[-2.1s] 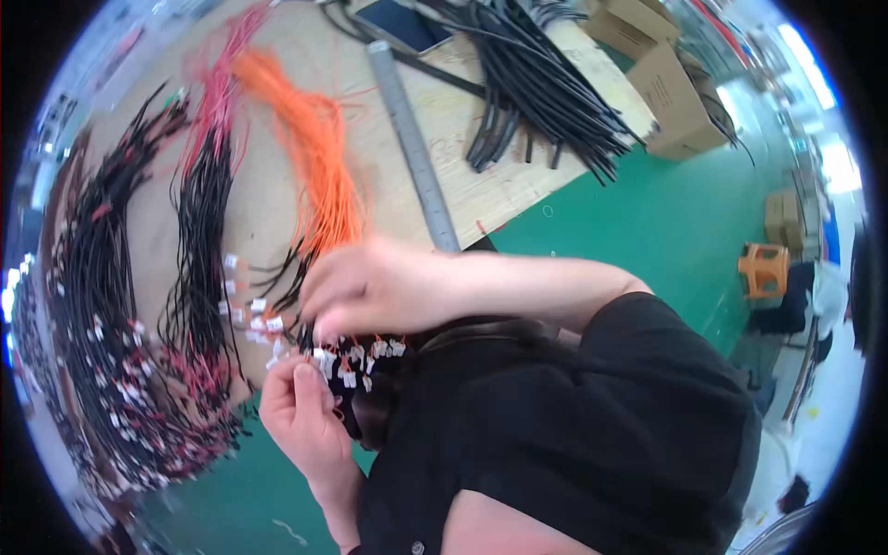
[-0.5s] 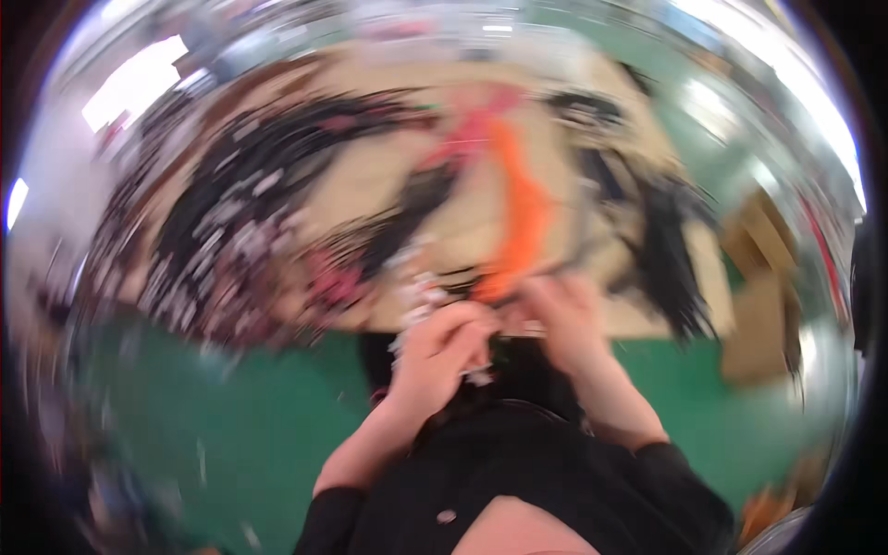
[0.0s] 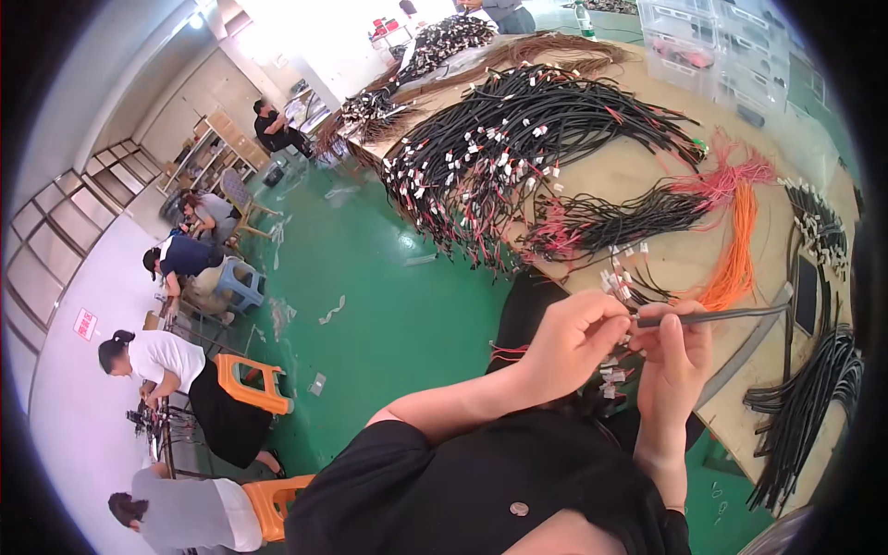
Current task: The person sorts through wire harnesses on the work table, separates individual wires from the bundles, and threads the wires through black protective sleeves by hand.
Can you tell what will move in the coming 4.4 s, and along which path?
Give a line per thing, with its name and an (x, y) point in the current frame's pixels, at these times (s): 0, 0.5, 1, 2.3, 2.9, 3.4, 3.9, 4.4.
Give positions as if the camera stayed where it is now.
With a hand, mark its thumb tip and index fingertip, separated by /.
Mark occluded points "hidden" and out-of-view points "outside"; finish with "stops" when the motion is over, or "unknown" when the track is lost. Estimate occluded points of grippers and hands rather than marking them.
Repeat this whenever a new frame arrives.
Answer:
black protective sleeve: (777, 309) (761, 284) (750, 291) (766, 301) (766, 254) (759, 260) (754, 273) (748, 267)
orange and pink wires with connectors: (627, 326) (615, 307) (590, 296) (608, 324) (624, 328) (631, 320) (620, 316) (622, 314)
left hand: (622, 324)/(624, 321) (611, 313)/(613, 305) (589, 298)/(591, 294) (610, 321)/(617, 337) (618, 326)/(628, 336) (624, 320)/(632, 334) (618, 319)/(625, 331) (609, 316)/(617, 327)
right hand: (675, 316)/(675, 303) (658, 289)/(660, 284) (622, 287)/(623, 283) (653, 303)/(633, 309) (681, 291)/(659, 302) (673, 291)/(657, 297) (654, 303)/(639, 303) (662, 299)/(655, 290)

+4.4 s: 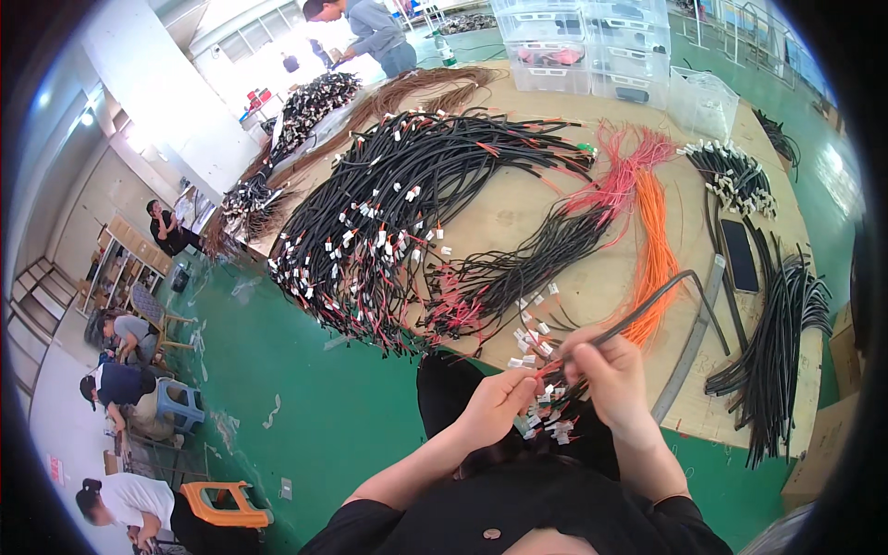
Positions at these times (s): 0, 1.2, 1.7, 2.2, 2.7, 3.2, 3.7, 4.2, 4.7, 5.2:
black protective sleeve: (672, 282) (658, 305) (669, 314) (663, 316) (653, 320) (659, 320) (657, 297) (638, 330) hidden hidden
orange and pink wires with connectors: (545, 370) (544, 374) (537, 379) (540, 381) (540, 380) (603, 339) (657, 297) (638, 330) hidden hidden
left hand: (532, 379)/(545, 383) (540, 386)/(541, 377) (537, 386)/(538, 385) (539, 390)/(542, 394) (539, 388)/(544, 393) (533, 391)/(541, 387) (441, 382)/(447, 388) (406, 369)/(412, 379) (335, 247)/(346, 257) (534, 252)/(527, 251)
right hand: (583, 349)/(572, 343) (568, 356)/(556, 357) (555, 372)/(547, 373) (563, 371)/(552, 370) (557, 368)/(550, 366) (543, 377)/(542, 377) (723, 295)/(723, 284) (780, 308)/(767, 297) (753, 115)/(731, 105) (689, 299)/(654, 266)

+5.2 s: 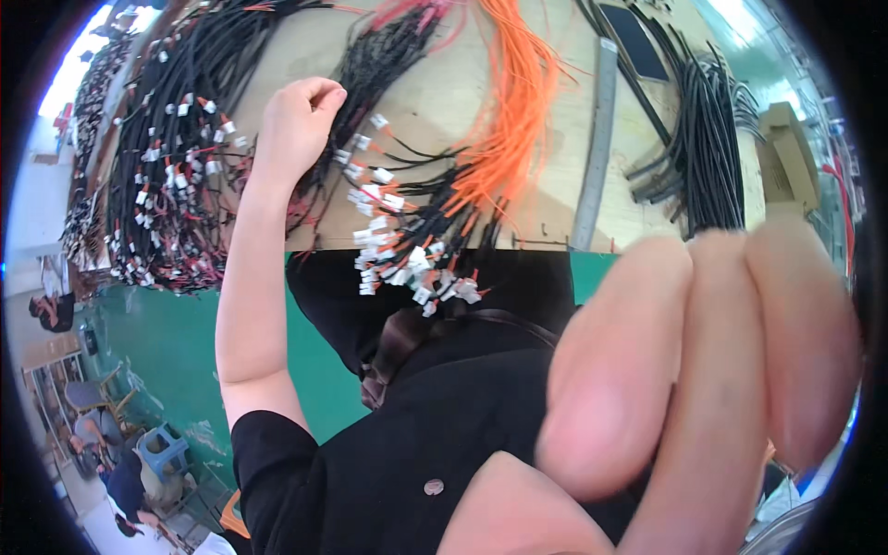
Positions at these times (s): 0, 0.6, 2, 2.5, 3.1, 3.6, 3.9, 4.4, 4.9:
orange and pink wires with connectors: hidden hidden (495, 203) (494, 181) (362, 248) (379, 238) (408, 246) (421, 220) (429, 262)
left hand: (341, 90)/(334, 93) (362, 114)/(360, 105) (490, 193)/(487, 185) (487, 216)/(481, 203) (294, 367)/(301, 363) (359, 277)/(378, 262) (399, 268)/(416, 274) (402, 243)/(413, 253) (400, 280)/(401, 276)
right hand: (618, 78)/(520, 30) (799, 258)/(682, 102) (509, 232)/(524, 222) (511, 179)/(503, 169) (531, 44)/(518, 38) (391, 189)/(368, 196) (415, 221)/(392, 231) (431, 189)/(423, 218) (432, 266)/(436, 269)

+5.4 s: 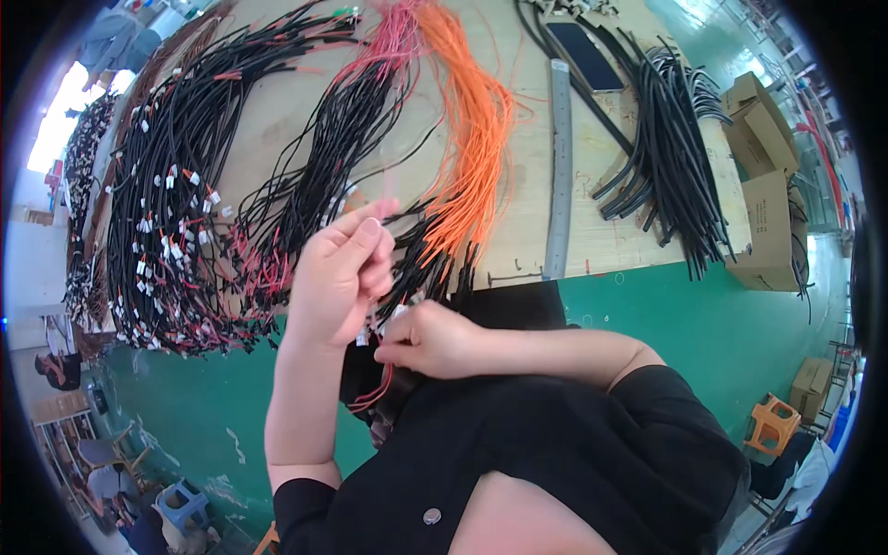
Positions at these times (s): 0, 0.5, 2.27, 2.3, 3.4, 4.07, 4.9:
orange and pink wires with connectors: (384, 305) (366, 274) (406, 283) (405, 283) (413, 284) (415, 286) (439, 304)
black protective sleeve: hidden hidden (660, 115) (655, 122) (664, 227) (650, 208) (665, 137)
left hand: (373, 217)/(399, 208) (336, 268)/(356, 274) (409, 287)/(415, 279) (407, 286)/(413, 278) (414, 298)/(413, 273) (414, 288)/(405, 272) (434, 348)/(457, 354)
right hand: (386, 359)/(400, 355) (397, 251)/(380, 257) (656, 79)/(657, 82) (663, 60)/(661, 65) (555, 210)/(504, 207) (521, 206)/(481, 212) (583, 149)/(533, 180)

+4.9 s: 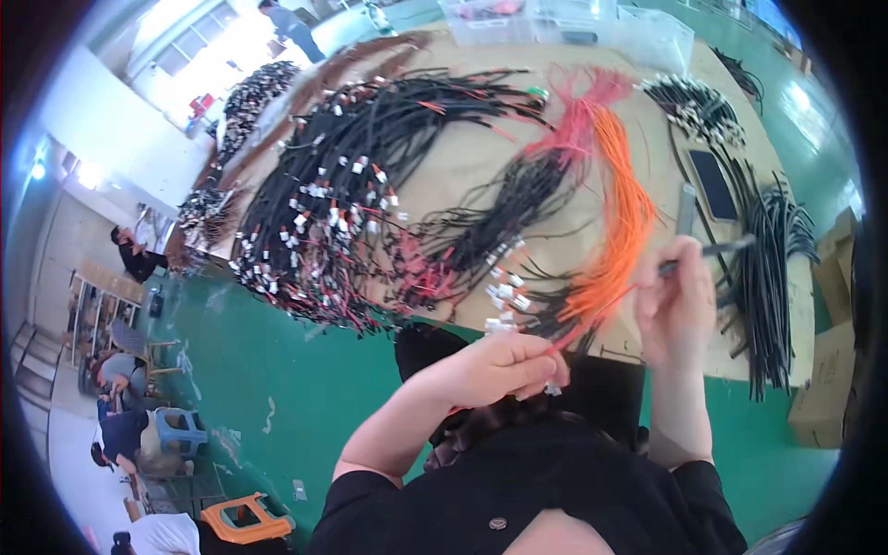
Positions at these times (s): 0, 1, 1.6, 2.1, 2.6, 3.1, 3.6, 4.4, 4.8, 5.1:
orange and pink wires with connectors: (569, 337) (540, 327) (538, 315) (552, 206) (645, 181) (649, 163) (666, 127) (687, 188) (688, 288) (675, 264)
black protective sleeve: (742, 244) (685, 303) (730, 274) (788, 207) (834, 268) (837, 264) (837, 262) (836, 248) (817, 232) (813, 268)
left hand: (555, 368)/(566, 382) (530, 335)/(544, 345) (513, 345)/(520, 354) (507, 256)/(524, 247) (597, 215)/(597, 202) (632, 176)/(645, 164) (648, 145)/(662, 124) (661, 159)/(684, 198) (673, 288)/(671, 322) (667, 276)/(664, 304)
right hand: (692, 247)/(659, 261) (594, 279)/(560, 297) (688, 237)/(655, 240) (783, 178)/(757, 155) (836, 192)/(819, 168) (836, 197)/(818, 174) (831, 184)/(802, 154) (825, 176)/(797, 157) (808, 192)/(786, 182) (771, 225)/(721, 222)

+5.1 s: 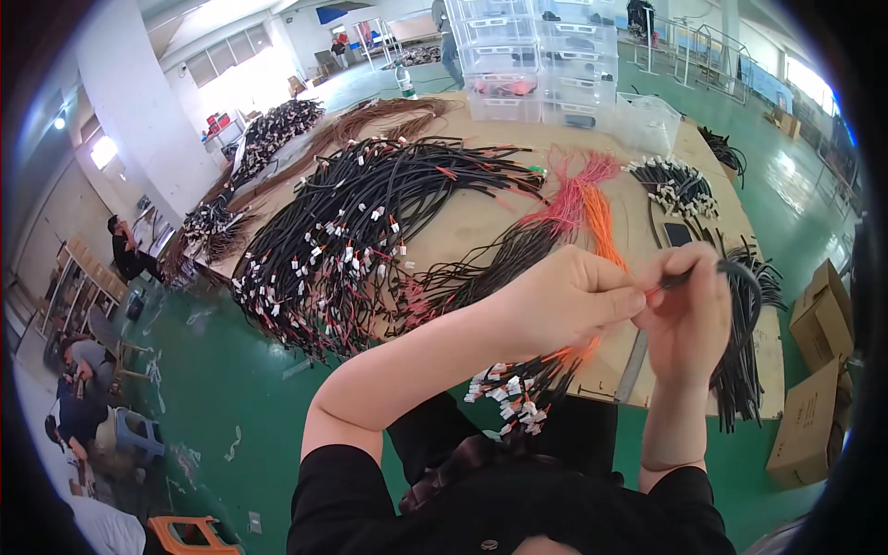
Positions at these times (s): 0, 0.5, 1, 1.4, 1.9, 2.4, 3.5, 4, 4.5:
orange and pink wires with connectors: (644, 294) (627, 291) (626, 288) (619, 296) (619, 294) (609, 300) hidden (630, 264) (613, 287)
black protective sleeve: (749, 282) (730, 298) (735, 295) (707, 311) (720, 306) (711, 313) (662, 308) (630, 264) (613, 287)
left hand: (638, 301)/(637, 326) (615, 292)/(613, 311) (604, 301)/(604, 307) (609, 301)/(609, 299) (600, 300)/(600, 310) (605, 307)/(603, 315) (553, 309)/(554, 310) (314, 322)/(325, 332) (308, 338)/(320, 343)
right hand: (714, 259)/(675, 261) (691, 272)/(651, 275) (716, 267)/(675, 264) (670, 283)/(628, 283) (677, 273)/(639, 280) (639, 283)/(613, 289) (618, 285)/(584, 282) (742, 264)/(738, 246) (760, 266)/(744, 246)

